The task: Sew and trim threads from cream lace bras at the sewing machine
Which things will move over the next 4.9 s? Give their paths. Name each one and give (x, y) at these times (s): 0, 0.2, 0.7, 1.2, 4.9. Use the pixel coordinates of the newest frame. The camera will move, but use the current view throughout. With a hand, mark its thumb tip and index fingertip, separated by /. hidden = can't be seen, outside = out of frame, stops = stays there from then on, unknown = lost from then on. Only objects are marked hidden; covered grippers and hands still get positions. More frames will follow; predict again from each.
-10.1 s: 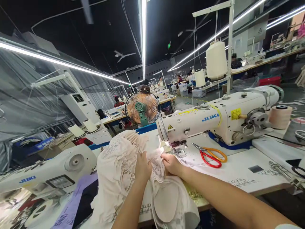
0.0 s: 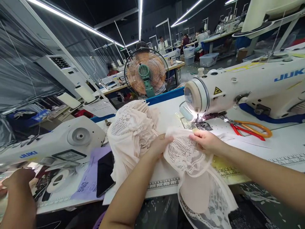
cream lace bra: (194, 170) (196, 171) (197, 171) (199, 176) (224, 225)
left hand: (177, 139)/(177, 139) (177, 143)/(178, 143) (178, 143)/(180, 144) (179, 149)/(181, 145) (191, 198)/(189, 190)
right hand: (187, 136)/(198, 142) (186, 139)/(196, 143) (187, 140)/(197, 145) (188, 141)/(196, 147) outside

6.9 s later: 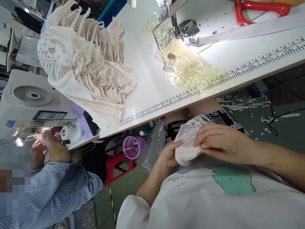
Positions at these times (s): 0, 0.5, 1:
cream lace bra: (191, 139) (197, 137) (191, 131)
left hand: (183, 143)/(188, 141) (195, 153)/(193, 142) (183, 141)/(184, 141)
right hand: (201, 147)/(204, 154) (195, 142)/(199, 145) unknown

